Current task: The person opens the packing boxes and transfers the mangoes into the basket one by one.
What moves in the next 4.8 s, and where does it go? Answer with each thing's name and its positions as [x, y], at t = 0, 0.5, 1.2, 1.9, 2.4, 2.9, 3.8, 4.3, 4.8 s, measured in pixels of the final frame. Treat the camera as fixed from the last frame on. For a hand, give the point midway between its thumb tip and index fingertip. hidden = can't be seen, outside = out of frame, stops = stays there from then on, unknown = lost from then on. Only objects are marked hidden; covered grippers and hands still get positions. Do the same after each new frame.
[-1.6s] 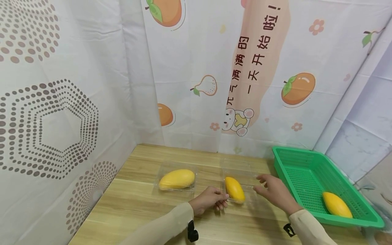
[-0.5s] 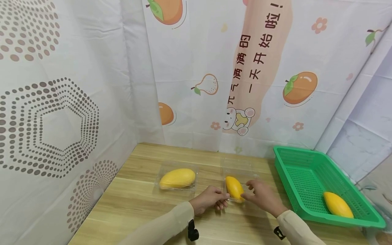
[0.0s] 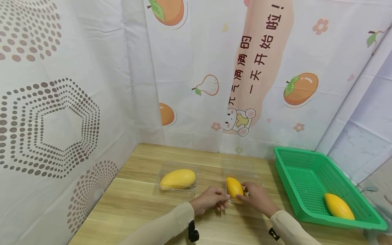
small yellow mango: [235, 189] [235, 188] [235, 188] [235, 188] [236, 187] [239, 186] [245, 181] [250, 180] [254, 178]
right hand: [238, 194] [235, 191] [233, 194] [234, 195] [236, 194] [239, 193] [246, 188] [251, 185] [254, 184]

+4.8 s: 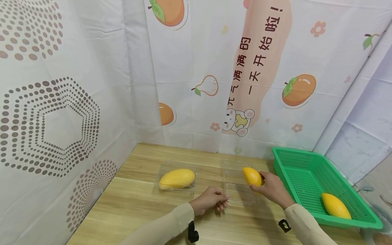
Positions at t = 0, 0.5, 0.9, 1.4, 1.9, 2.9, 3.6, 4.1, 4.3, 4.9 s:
small yellow mango: [252, 178] [257, 176] [260, 175] [264, 174] [271, 172] [280, 174] [289, 175] [294, 175] [297, 175] [301, 177]
right hand: [253, 183] [257, 182] [260, 181] [265, 178] [271, 177] [282, 176] [291, 177] [298, 177] [299, 177] [304, 178]

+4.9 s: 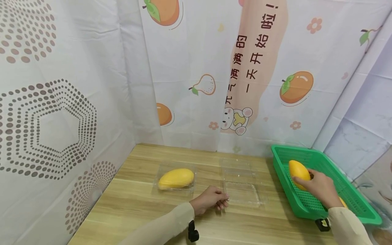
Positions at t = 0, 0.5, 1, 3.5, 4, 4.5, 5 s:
small yellow mango: [300, 174] [304, 177] [308, 182] hidden hidden [318, 202] [318, 202]
right hand: [302, 175] [306, 178] [310, 183] unknown

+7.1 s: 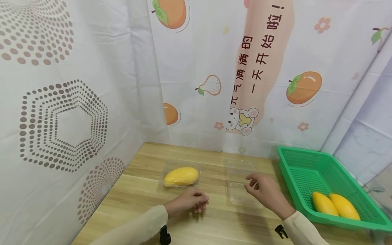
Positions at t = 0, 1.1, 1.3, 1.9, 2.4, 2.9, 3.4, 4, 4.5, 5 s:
left hand: [207, 204] [196, 201] [192, 199] [180, 198] [170, 194] [164, 190] [157, 188] [160, 186] stops
right hand: [245, 185] [229, 191] [225, 189] [207, 185] [190, 187] [173, 184] [163, 186] [161, 188] [162, 184] [161, 184]

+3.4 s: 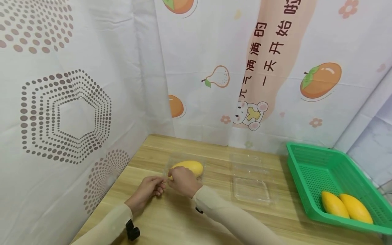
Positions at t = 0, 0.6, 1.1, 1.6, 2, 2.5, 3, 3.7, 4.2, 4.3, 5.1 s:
left hand: [162, 182] [165, 180] [163, 178] [163, 178] [164, 177] [164, 177] [164, 178] [165, 177] [167, 177] stops
right hand: [167, 181] [165, 182] [166, 178] [165, 179] [166, 178] [165, 176] [166, 174] [167, 174] [167, 173] [167, 173] [180, 172]

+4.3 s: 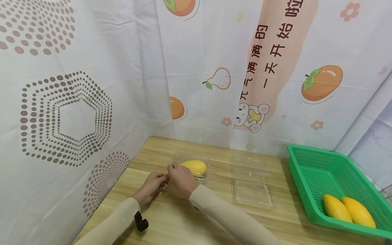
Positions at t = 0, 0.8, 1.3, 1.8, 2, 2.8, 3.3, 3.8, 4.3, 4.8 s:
right hand: [168, 176] [181, 175] [184, 172] [188, 163] [191, 160] [202, 144] [209, 143] [211, 155] [212, 159] [211, 161]

